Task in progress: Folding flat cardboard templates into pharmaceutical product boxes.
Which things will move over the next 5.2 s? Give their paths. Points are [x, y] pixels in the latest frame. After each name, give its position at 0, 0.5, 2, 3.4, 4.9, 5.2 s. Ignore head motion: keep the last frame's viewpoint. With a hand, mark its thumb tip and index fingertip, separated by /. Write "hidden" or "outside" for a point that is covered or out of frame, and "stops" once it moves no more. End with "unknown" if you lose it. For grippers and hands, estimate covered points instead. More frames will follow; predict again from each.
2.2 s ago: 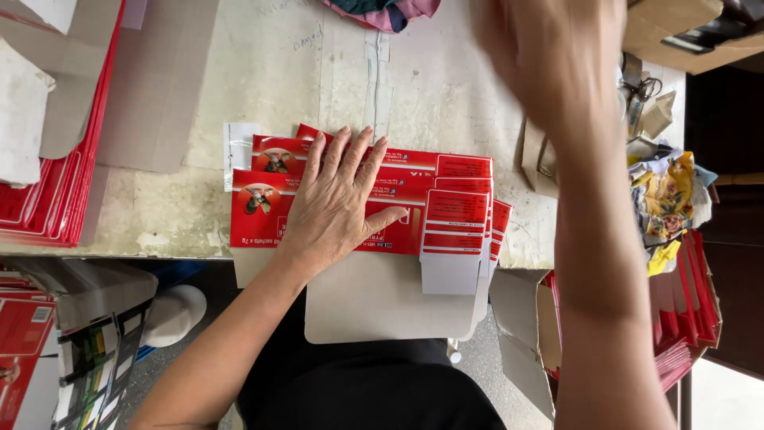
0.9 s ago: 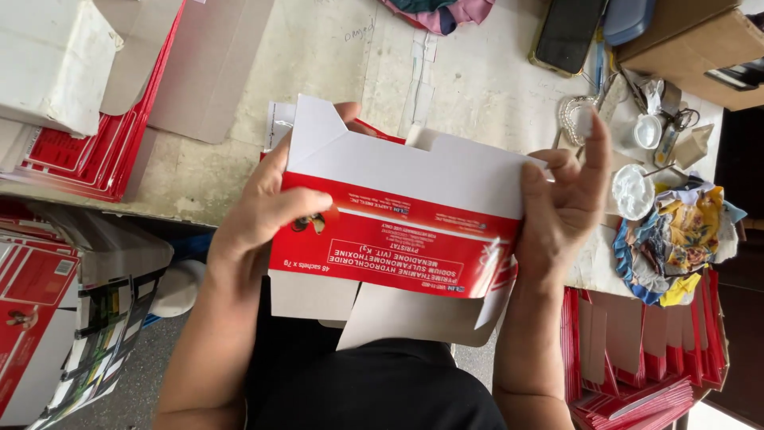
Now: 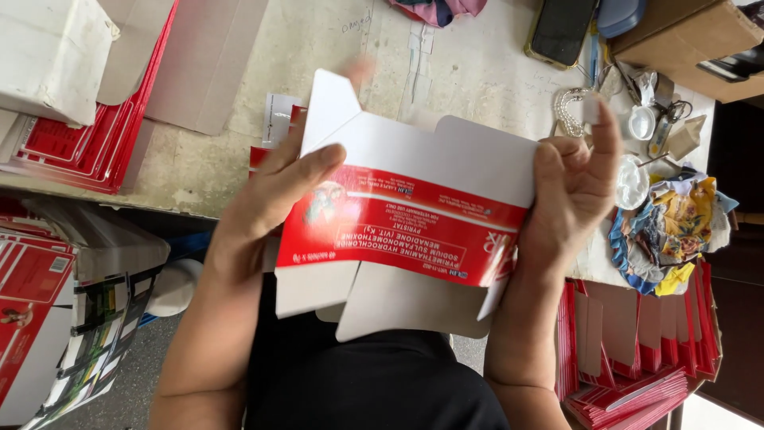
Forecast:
red and white cardboard medicine carton: [403, 221] [382, 200] [390, 195] [390, 187] [387, 223] [437, 240]
left hand: [325, 171]/[362, 87] [380, 255]/[395, 231] [384, 211]/[386, 197] [379, 218]/[359, 181] [291, 159]/[320, 116] [356, 193]/[356, 208]
right hand: [546, 149]/[600, 112] [488, 127]/[502, 82] [399, 202]/[366, 161] [402, 203]/[374, 157] [539, 166]/[606, 114] [567, 188]/[615, 145]

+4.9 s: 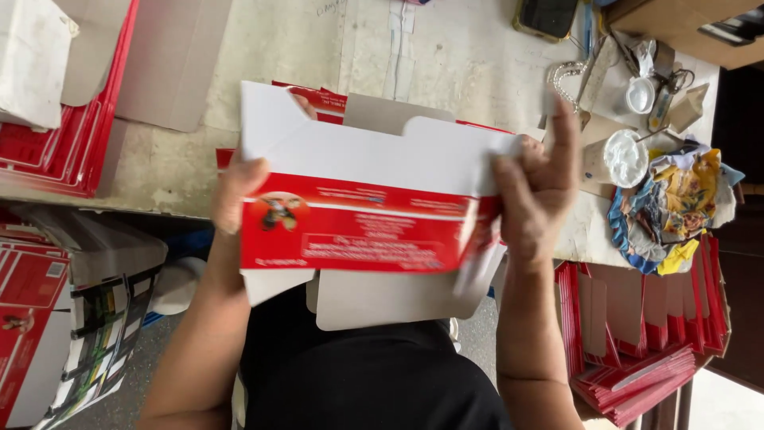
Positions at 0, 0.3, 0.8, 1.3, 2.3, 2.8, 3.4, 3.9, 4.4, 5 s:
red and white cardboard medicine carton: [372, 221] [427, 235] [382, 227] [400, 212] [399, 209] [371, 213] [403, 228] [403, 251] [427, 254] [380, 217]
left hand: [268, 160]/[297, 112] [339, 191]/[342, 205] [293, 187]/[296, 158] [367, 221]/[333, 144] [368, 224]/[323, 143] [368, 215]/[312, 170] [417, 138]/[443, 92] [434, 279]/[406, 255] [458, 242]/[439, 239] [400, 193]/[388, 128]
right hand: [528, 154]/[598, 95] [561, 175]/[609, 128] [494, 203]/[568, 157] [489, 189]/[576, 141] [548, 183]/[538, 178] [373, 148]/[318, 132] [513, 184]/[601, 154] [450, 223]/[484, 115] [505, 193]/[549, 113] [446, 140]/[487, 85]

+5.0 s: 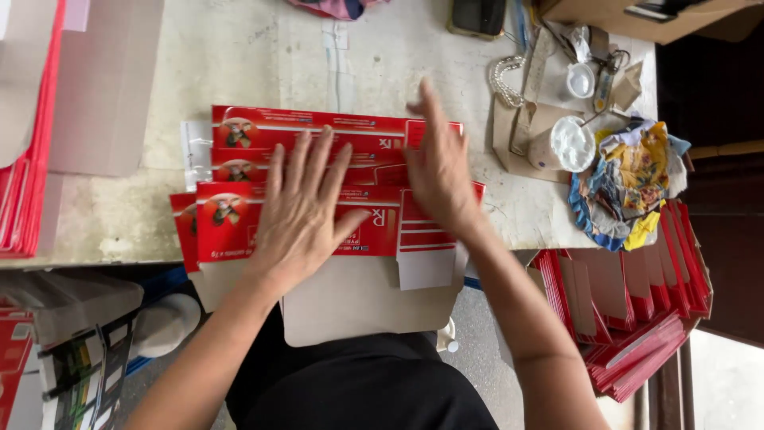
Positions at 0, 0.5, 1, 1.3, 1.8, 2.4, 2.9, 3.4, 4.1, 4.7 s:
red and white cardboard medicine carton: [346, 233] [191, 218] stops
red and white cardboard medicine carton: hidden hidden hidden [321, 175] [316, 198] [386, 236] [339, 233] [348, 218] [359, 213] [355, 210]
left hand: [365, 204]/[343, 142] [378, 214]/[340, 140] [375, 212]/[337, 136] [336, 192]/[319, 126] [184, 188]/[205, 171] [298, 207]/[266, 122] [172, 175]/[240, 169] [256, 180]/[241, 141] [323, 228]/[264, 161] [324, 230]/[268, 161]

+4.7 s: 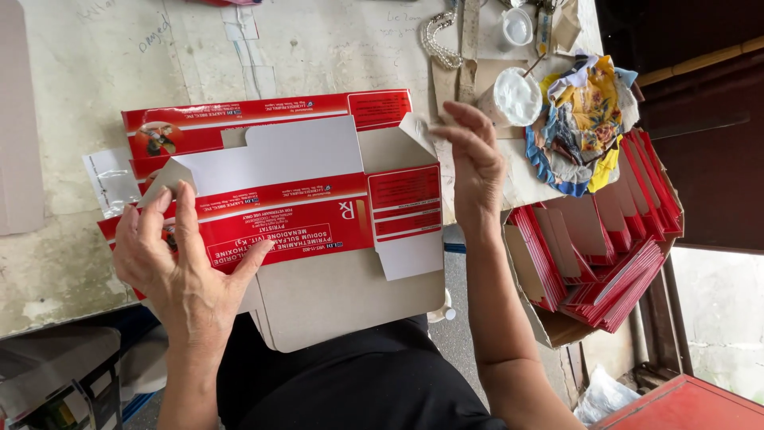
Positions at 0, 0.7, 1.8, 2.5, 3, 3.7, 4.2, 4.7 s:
red and white cardboard medicine carton: [298, 221] [286, 234] [284, 273] [280, 277] [305, 280] [277, 258] [257, 239] [257, 239]
left hand: [272, 248]/[186, 194] [269, 242]/[190, 229] [279, 204]/[262, 175] [328, 289]/[276, 266] [344, 281]/[325, 278] [254, 246]/[241, 236] [297, 206]/[236, 140] [294, 209]/[236, 146]
right hand: [446, 142]/[432, 136] [231, 188]/[158, 191] [352, 258]/[357, 146] [369, 283]/[334, 175] [299, 200]/[227, 120] [377, 164]/[383, 117] unknown

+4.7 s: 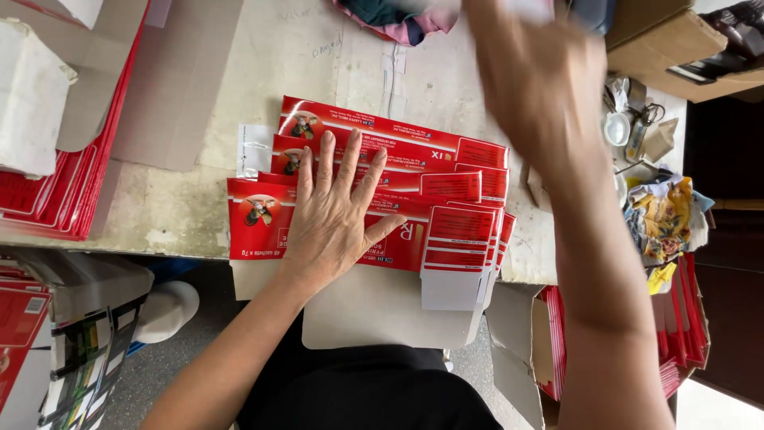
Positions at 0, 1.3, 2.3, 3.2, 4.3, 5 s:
red and white cardboard medicine carton: hidden [419, 259] [371, 235] [389, 235] [385, 238] [377, 229]
left hand: [406, 222]/[381, 152] [329, 189]/[334, 128] [294, 195]/[286, 144] [346, 231]/[313, 175] [347, 234]/[311, 179] [348, 229]/[298, 202]
right hand: [477, 17]/outside [563, 193]/[645, 124] [439, 240]/[525, 176] [492, 213]/[536, 163] [533, 198]/[525, 179] [350, 184]/[302, 158]

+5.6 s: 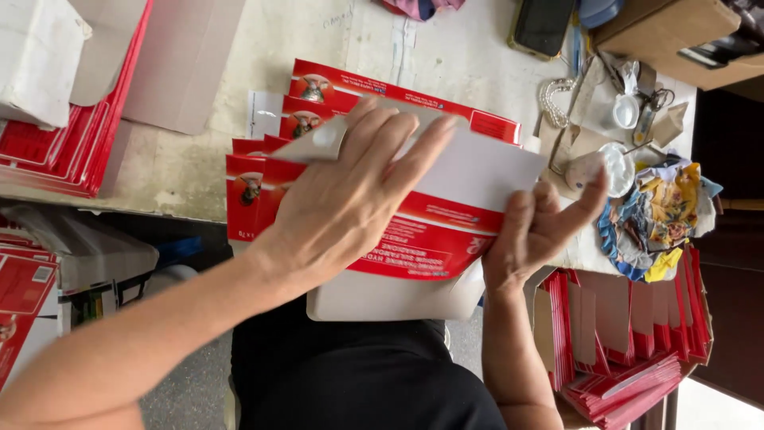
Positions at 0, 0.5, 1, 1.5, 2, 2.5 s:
red and white cardboard medicine carton: [400, 221] [399, 231] [429, 248] [440, 253] [383, 222] [371, 219]
left hand: [394, 163]/[433, 114] [421, 224]/[384, 208] [457, 256]/[441, 242] [465, 255]/[439, 249] [396, 190]/[390, 137] [329, 170]/[300, 112]
right hand: [525, 187]/[608, 166] [456, 257]/[481, 158] [442, 188]/[456, 76] [543, 181]/[595, 126] [463, 155]/[475, 103] [419, 145]/[456, 93]

